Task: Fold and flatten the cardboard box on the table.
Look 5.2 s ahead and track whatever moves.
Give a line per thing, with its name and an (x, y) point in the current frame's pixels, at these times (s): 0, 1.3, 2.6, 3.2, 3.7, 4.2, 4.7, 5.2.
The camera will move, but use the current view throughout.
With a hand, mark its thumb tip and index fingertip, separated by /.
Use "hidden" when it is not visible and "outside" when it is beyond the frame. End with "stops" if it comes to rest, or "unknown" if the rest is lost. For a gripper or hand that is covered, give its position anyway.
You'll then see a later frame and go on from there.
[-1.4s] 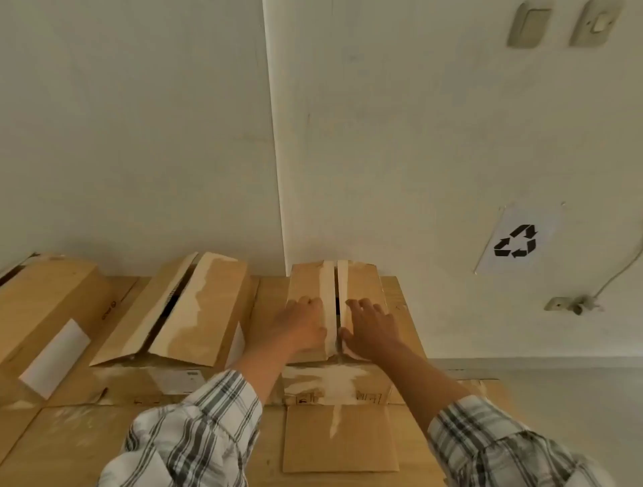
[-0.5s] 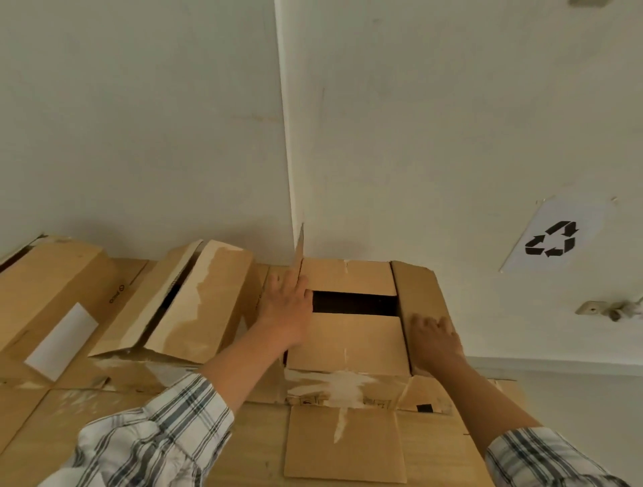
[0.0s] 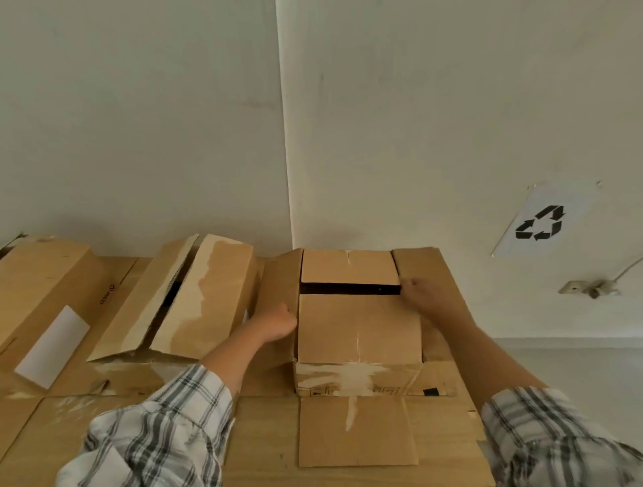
brown cardboard box with battery warning label: (356, 326) (350, 314) (452, 313) (447, 338) (393, 367) (368, 355) stops
left hand: (290, 315)/(287, 318) (288, 288)/(260, 278) (391, 294)/(371, 322) (376, 317)/(350, 327) (335, 390)/(308, 387) (334, 406)/(302, 351) (370, 357)/(356, 328) (369, 359)/(355, 331)
right hand: (402, 277)/(400, 296) (345, 274)/(349, 238) (524, 270)/(516, 218) (523, 299)/(520, 300) (470, 385)/(460, 379) (406, 386)/(409, 352) (376, 345)/(382, 322) (378, 347)/(382, 325)

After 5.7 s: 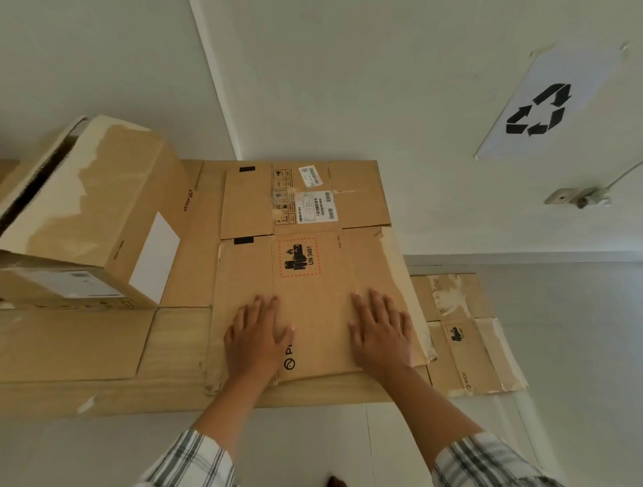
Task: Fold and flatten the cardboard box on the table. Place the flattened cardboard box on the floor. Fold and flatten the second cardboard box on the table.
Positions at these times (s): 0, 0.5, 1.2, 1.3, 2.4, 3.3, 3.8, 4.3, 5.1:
brown cardboard box with battery warning label: (309, 266) (322, 276) (592, 252) (632, 252) (487, 335) (476, 339) (508, 329) (508, 329) hidden
left hand: (293, 324)/(275, 294) (245, 311)/(232, 322) (483, 279)/(454, 288) (520, 276)/(487, 285) (445, 340)/(439, 345) (471, 391)/(466, 356) (499, 358)/(485, 352) (636, 228)/(611, 229) outside
right hand: (350, 321)/(356, 290) (415, 299)/(434, 304) outside outside (523, 344)/(531, 346) (482, 392)/(474, 358) (510, 350)/(503, 341) outside/(619, 202) (228, 78)/(230, 98)

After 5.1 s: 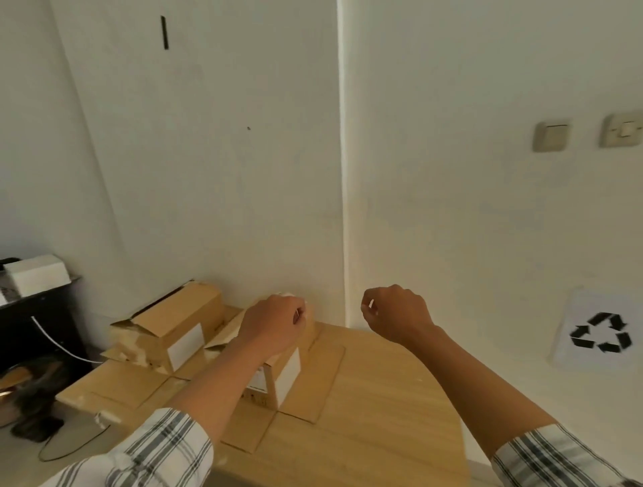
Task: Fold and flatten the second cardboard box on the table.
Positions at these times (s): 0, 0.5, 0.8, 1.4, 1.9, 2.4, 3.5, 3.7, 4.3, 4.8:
brown cardboard box with white label: (276, 362) (276, 362) (273, 355) (284, 362) (284, 365) (274, 364) (289, 373) (287, 370) (290, 361) (328, 393)
left hand: (301, 311)/(305, 317) (226, 315)/(228, 320) (229, 341)/(244, 324) (238, 336)/(254, 323) (217, 335)/(225, 330) (218, 342)/(226, 319) (220, 311)/(216, 313) (216, 306)/(221, 313) (262, 283)/(270, 288) (276, 348)/(251, 348)
right hand: (365, 303)/(363, 306) (267, 310)/(270, 313) (237, 332)/(253, 324) (282, 336)/(289, 320) (278, 336)/(296, 334) (249, 354)/(268, 360) (275, 317)/(287, 297) (272, 312)/(285, 297) (269, 273)/(276, 273) (345, 318)/(356, 307)

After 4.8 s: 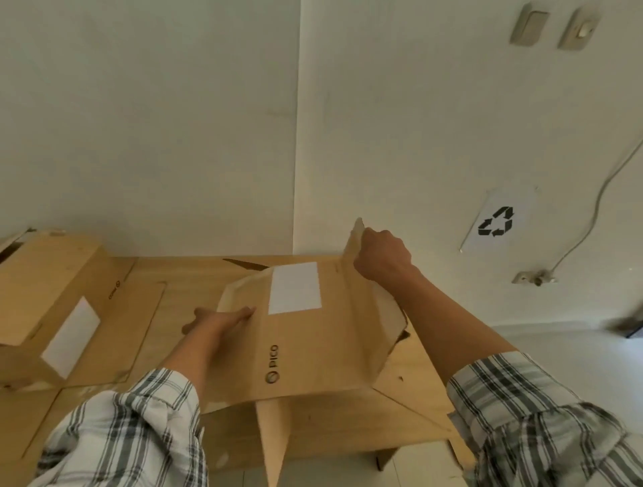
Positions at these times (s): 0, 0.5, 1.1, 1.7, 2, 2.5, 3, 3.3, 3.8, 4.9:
brown cardboard box with white label: (306, 331) (325, 360) (311, 354) (310, 356) (314, 358) (312, 359) (330, 349) (404, 328) (592, 301) (507, 387)
left hand: (258, 307)/(206, 314) (261, 367)/(238, 355) (301, 364)/(291, 332) (297, 378)/(288, 354) (288, 421)/(277, 392) (254, 407)/(221, 389) (254, 359)/(247, 370) (313, 331)/(305, 340) (467, 303)/(454, 314) (472, 396)/(469, 398)
right hand: (367, 254)/(369, 237) (383, 344)/(387, 306) (316, 350)/(319, 324) (327, 367)/(329, 345) (345, 409)/(346, 381) (372, 384)/(401, 372) (397, 354)/(415, 354) (458, 322)/(472, 320) (611, 293)/(620, 290) (533, 386)/(538, 383)

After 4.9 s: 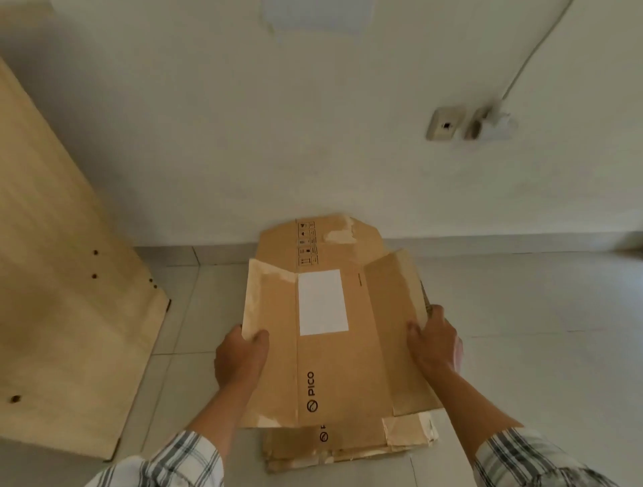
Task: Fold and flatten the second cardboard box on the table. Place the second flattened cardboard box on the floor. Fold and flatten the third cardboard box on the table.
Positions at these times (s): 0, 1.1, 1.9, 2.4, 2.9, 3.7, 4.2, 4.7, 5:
brown cardboard box with white label: (330, 316) (336, 356) outside outside hidden hidden hidden hidden hidden
left hand: (261, 334)/(258, 339) (327, 449)/(331, 381) outside unknown
right hand: (411, 320)/(427, 315) (347, 459)/(336, 380) outside unknown

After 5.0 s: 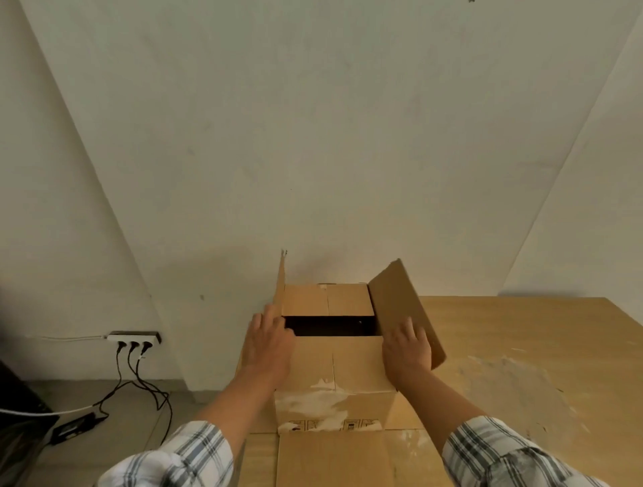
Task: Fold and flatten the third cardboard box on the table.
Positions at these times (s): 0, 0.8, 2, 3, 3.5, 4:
brown cardboard box with white label: (334, 351) (332, 358) (329, 351) (387, 348) (444, 362) (432, 405)
left hand: (273, 343)/(281, 336) (280, 314)/(277, 340) (255, 290)/(237, 279) (402, 238)/(401, 252) (489, 340)/(458, 313) (476, 384)/(455, 357)
right hand: (391, 354)/(390, 328) (370, 331)/(374, 351) (315, 294)/(327, 265) (414, 255)/(404, 208) (547, 334)/(541, 312) (477, 375)/(467, 350)

